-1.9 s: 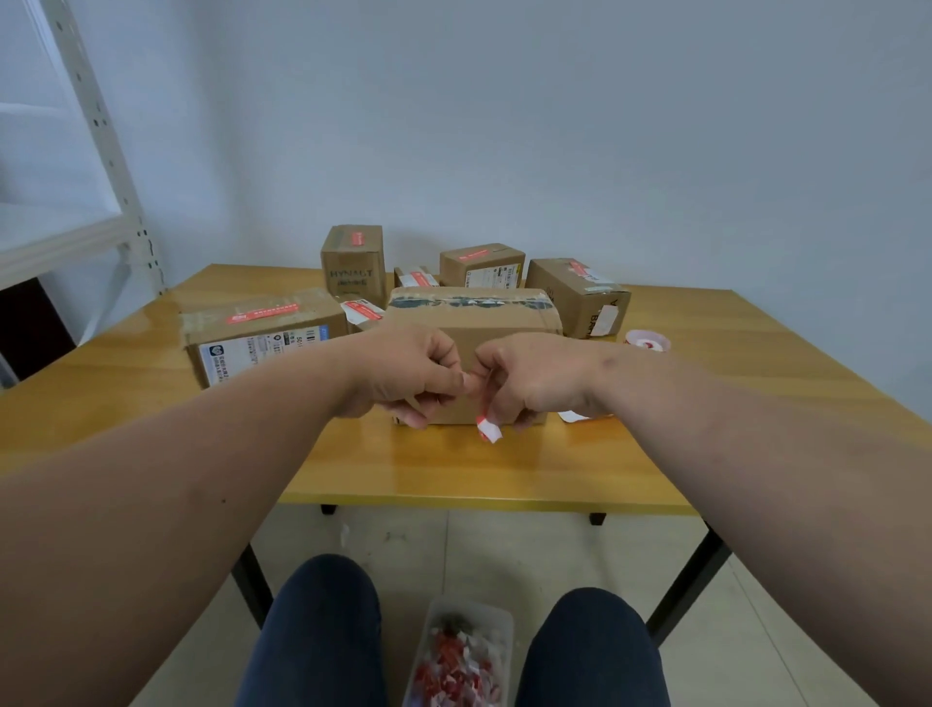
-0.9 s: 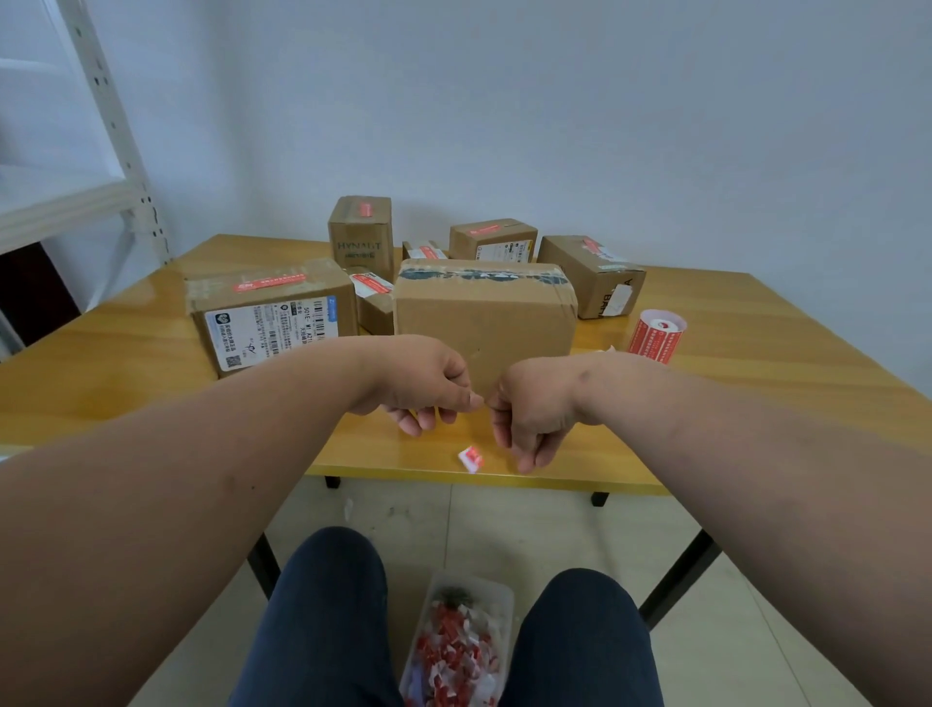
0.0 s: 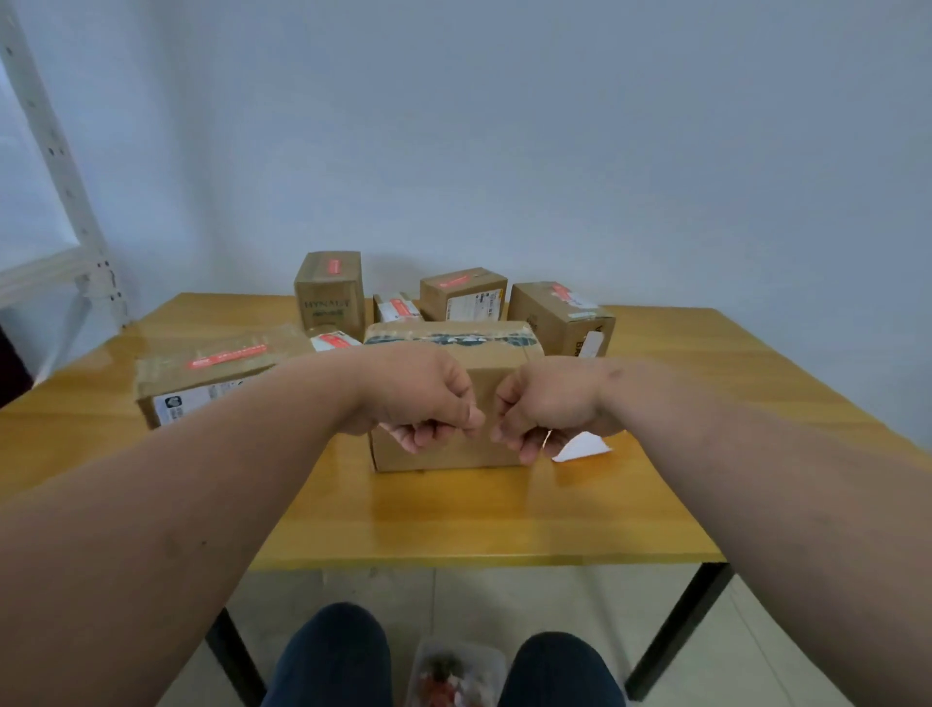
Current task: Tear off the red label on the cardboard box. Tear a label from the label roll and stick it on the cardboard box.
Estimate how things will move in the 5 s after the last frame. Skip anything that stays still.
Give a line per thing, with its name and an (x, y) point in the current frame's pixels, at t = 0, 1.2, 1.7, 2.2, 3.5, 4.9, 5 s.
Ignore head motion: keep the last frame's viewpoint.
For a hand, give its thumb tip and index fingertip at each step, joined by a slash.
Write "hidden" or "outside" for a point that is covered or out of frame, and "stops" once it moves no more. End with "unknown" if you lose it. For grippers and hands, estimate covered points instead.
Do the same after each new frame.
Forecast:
sheet of red labels: (582, 448) (569, 449) (583, 342) (517, 299) (473, 311) (472, 303) (473, 304)
left hand: (478, 416)/(470, 430) (505, 295)/(509, 297) (490, 289)/(497, 289) (492, 264)/(496, 272) (484, 255)/(478, 280) (479, 250)/(476, 273) (478, 251)/(475, 273)
right hand: (498, 436)/(502, 434) (571, 422)/(556, 422) (592, 317)/(567, 326) (523, 280)/(516, 273) (486, 266)/(492, 271) (485, 252)/(494, 263) (486, 250)/(495, 262)

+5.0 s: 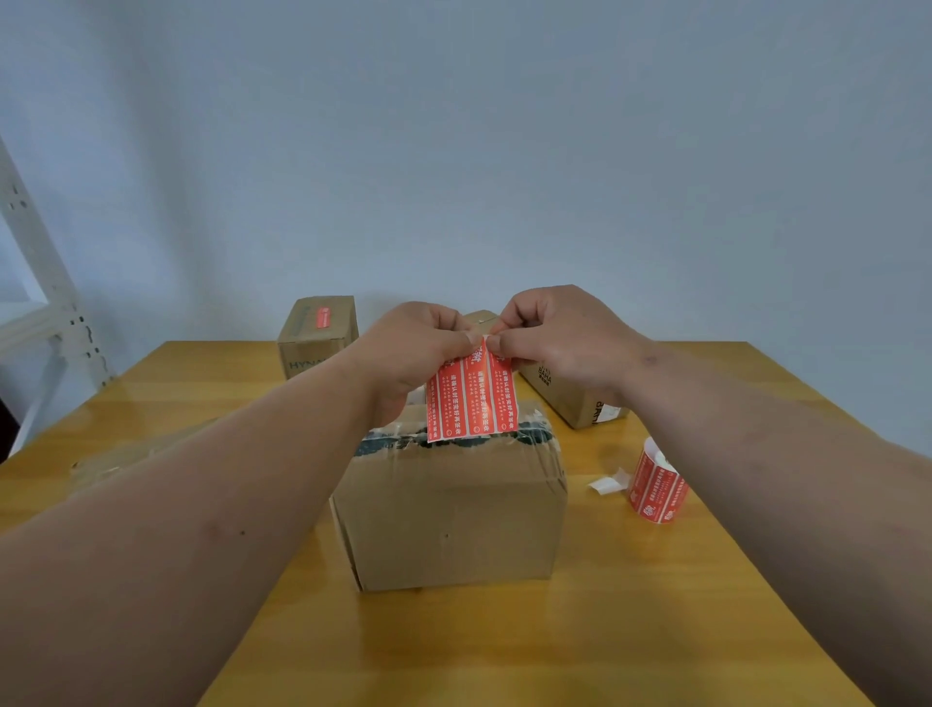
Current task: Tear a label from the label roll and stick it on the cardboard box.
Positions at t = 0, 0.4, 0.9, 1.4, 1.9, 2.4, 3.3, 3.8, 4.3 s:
sheet of red labels: (472, 395) (470, 394) (466, 393) (470, 385) (471, 392) (469, 387) (469, 384) (471, 376) (476, 368)
left hand: (477, 330)/(474, 356) (476, 331)/(473, 358) (481, 332)/(475, 357) (475, 324)/(472, 352) (487, 349)/(475, 369) (484, 338)/(476, 360) (489, 355)/(475, 356) (494, 370)/(489, 348) (496, 365)/(490, 336)
right hand: (487, 333)/(498, 343) (483, 349)/(486, 344) (482, 344)/(496, 343) (482, 351)/(494, 344) (484, 358)/(508, 358) (487, 352)/(507, 353) (498, 354)/(508, 349) (500, 362)/(509, 360) (508, 357)/(510, 352)

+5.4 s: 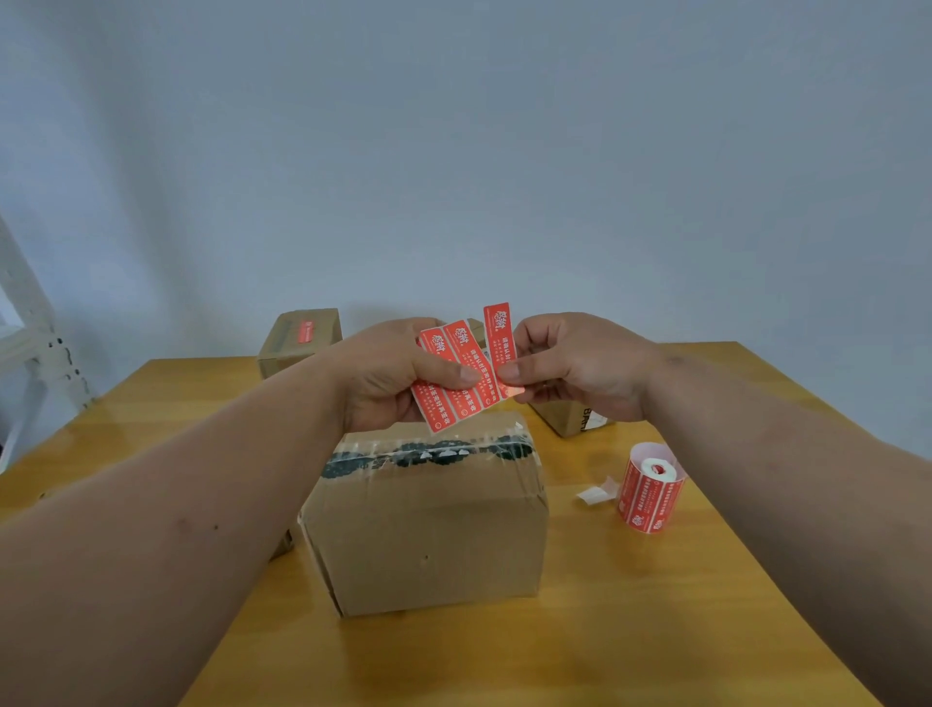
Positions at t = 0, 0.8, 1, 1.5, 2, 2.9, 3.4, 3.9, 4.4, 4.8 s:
sheet of red labels: (454, 379) (451, 375) (473, 364) (577, 393) (597, 449) (583, 543) stops
single red label: (502, 350) (538, 331) (520, 347) (598, 364) (596, 396) (529, 346) (512, 339) (488, 354) (469, 356) (470, 358)
left hand: (479, 382)/(482, 353) (474, 378)/(470, 354) (505, 364)/(503, 347) (524, 347)/(510, 343) (525, 368)/(517, 375) (531, 400)/(514, 387) (505, 397)/(503, 385) (495, 392)/(490, 382) (477, 386)/(477, 381) (476, 387)/(478, 388)
right hand: (495, 374)/(499, 366) (525, 356)/(523, 347) (508, 374)/(510, 363) (601, 382)/(604, 379) (616, 417)/(612, 418) (531, 375)/(527, 363) (504, 368)/(518, 363) (491, 365)/(500, 359) (478, 374)/(483, 376) (495, 373)/(499, 383)

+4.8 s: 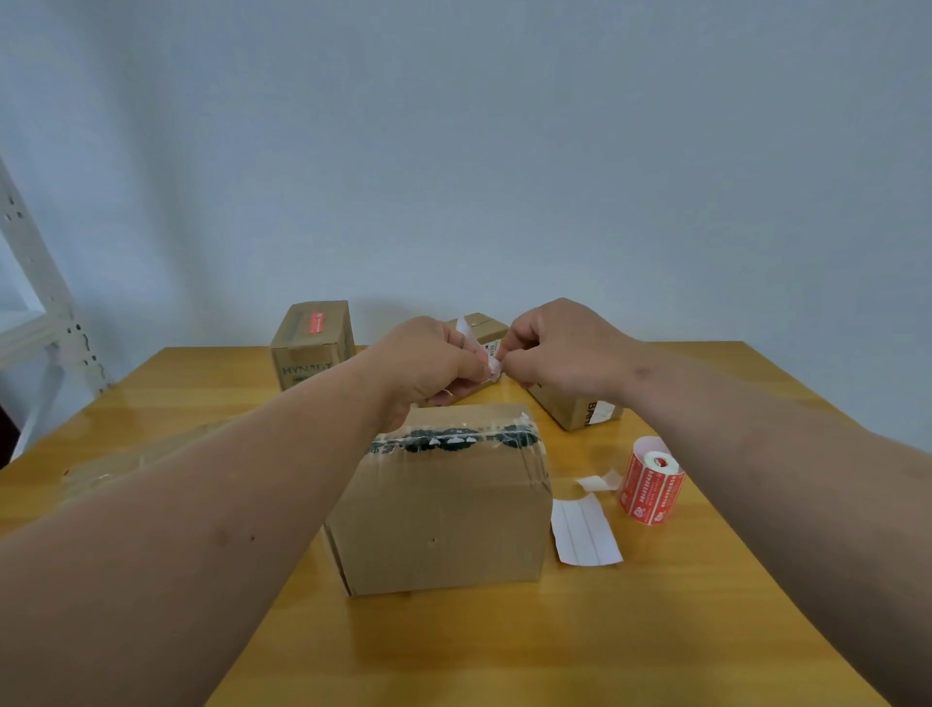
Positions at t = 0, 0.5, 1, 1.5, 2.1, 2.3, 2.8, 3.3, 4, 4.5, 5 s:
single red label: (479, 348) (596, 346) (609, 329) (592, 339) (505, 332) (485, 316) (447, 349) (446, 346) (425, 371) (427, 348) (445, 352)
white label backing strip: hidden (509, 348) (575, 379) (622, 452) stops
left hand: (484, 376)/(486, 377) (464, 364)/(467, 371) (588, 395)/(589, 395) (582, 370)/(574, 376) (502, 319)/(511, 338) (471, 323)/(484, 342) (426, 345)/(452, 373) (428, 362)/(434, 361) (440, 356)/(440, 346) (431, 331)/(433, 322) (409, 312)/(405, 320)
right hand: (503, 364)/(507, 374) (614, 336)/(609, 352) (647, 335)/(635, 351) (622, 339)/(618, 351) (522, 332)/(521, 341) (495, 346)/(493, 352) (469, 334)/(474, 339) (474, 336)/(469, 337) (450, 344)/(440, 342) (421, 348)/(437, 369) (456, 362)/(448, 360)

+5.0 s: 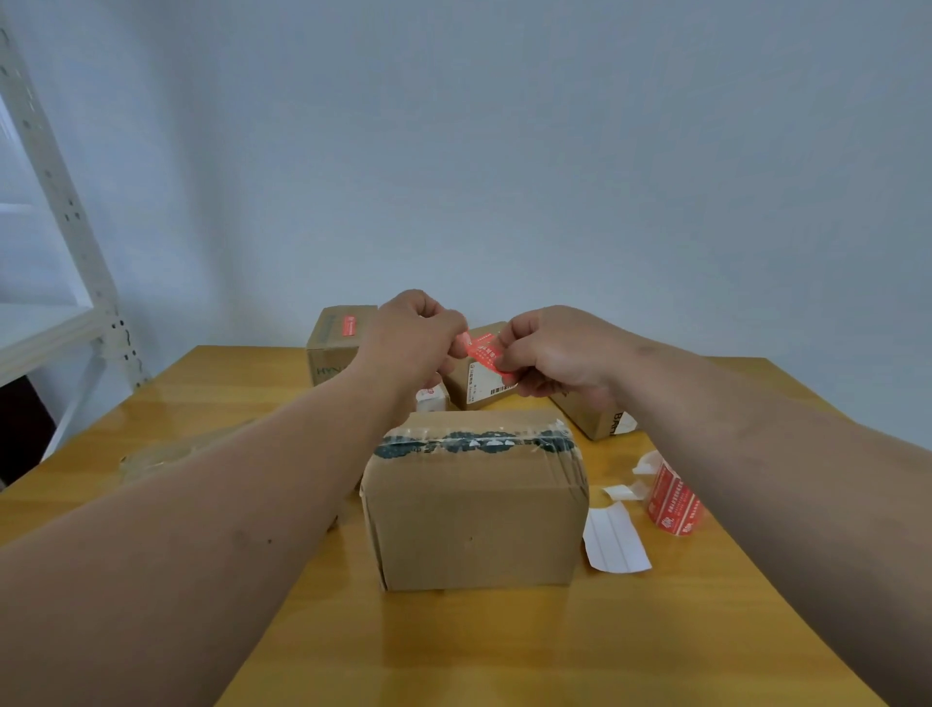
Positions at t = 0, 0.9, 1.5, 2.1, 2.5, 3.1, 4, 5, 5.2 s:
single red label: (489, 357) (480, 386) (475, 417) (475, 421) (474, 432) stops
left hand: (456, 318)/(450, 326) (450, 369)/(447, 378) (447, 401)/(439, 412) (451, 407)/(449, 407) (446, 417)/(449, 418) (445, 420)/(447, 424) (447, 422)/(447, 421) (418, 418)/(433, 402) (462, 411)/(439, 392)
right hand: (499, 368)/(492, 365) (500, 390)/(504, 386) (505, 414)/(501, 414) (506, 416)/(505, 412) (503, 424)/(503, 418) (507, 433)/(501, 417) (505, 435)/(499, 420) (514, 425)/(508, 415) (454, 428)/(495, 399)

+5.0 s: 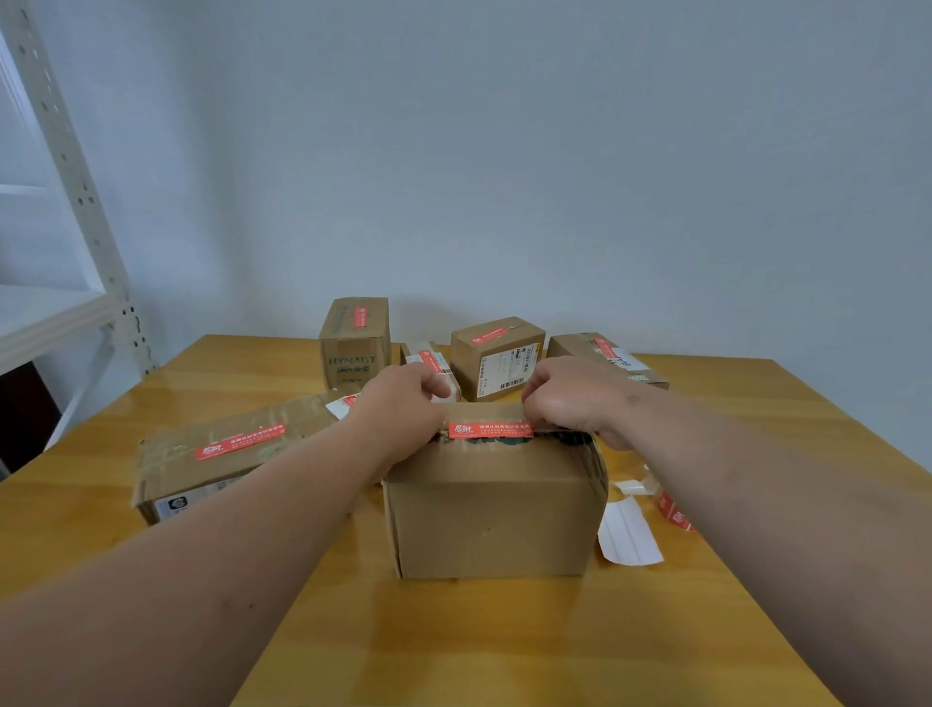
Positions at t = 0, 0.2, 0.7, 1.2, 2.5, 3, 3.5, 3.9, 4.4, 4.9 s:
single red label: (489, 430) (490, 427) (481, 431) (492, 434) (490, 438) (503, 428) (493, 399) (478, 360) (472, 370) (472, 370)
large cardboard box with dark tape: (494, 494) (494, 494) (494, 494) (494, 494) (494, 494) (503, 495) (494, 449) (478, 410) stops
left hand: (437, 407)/(451, 391) (481, 401)/(457, 382) (475, 430)/(457, 390) (459, 413)/(452, 392) (437, 437)/(446, 391) (453, 406)/(440, 394) (508, 415)/(468, 361) (485, 378)/(470, 333) (472, 315)/(455, 311) (453, 327)/(458, 333)
right hand: (532, 415)/(526, 407) (476, 417)/(512, 390) (472, 433)/(522, 394) (506, 421)/(517, 417) (526, 447)/(518, 404) (556, 510)/(542, 407) (556, 443)/(513, 354) (535, 373)/(504, 343) (524, 313)/(525, 310) (524, 307)/(518, 313)

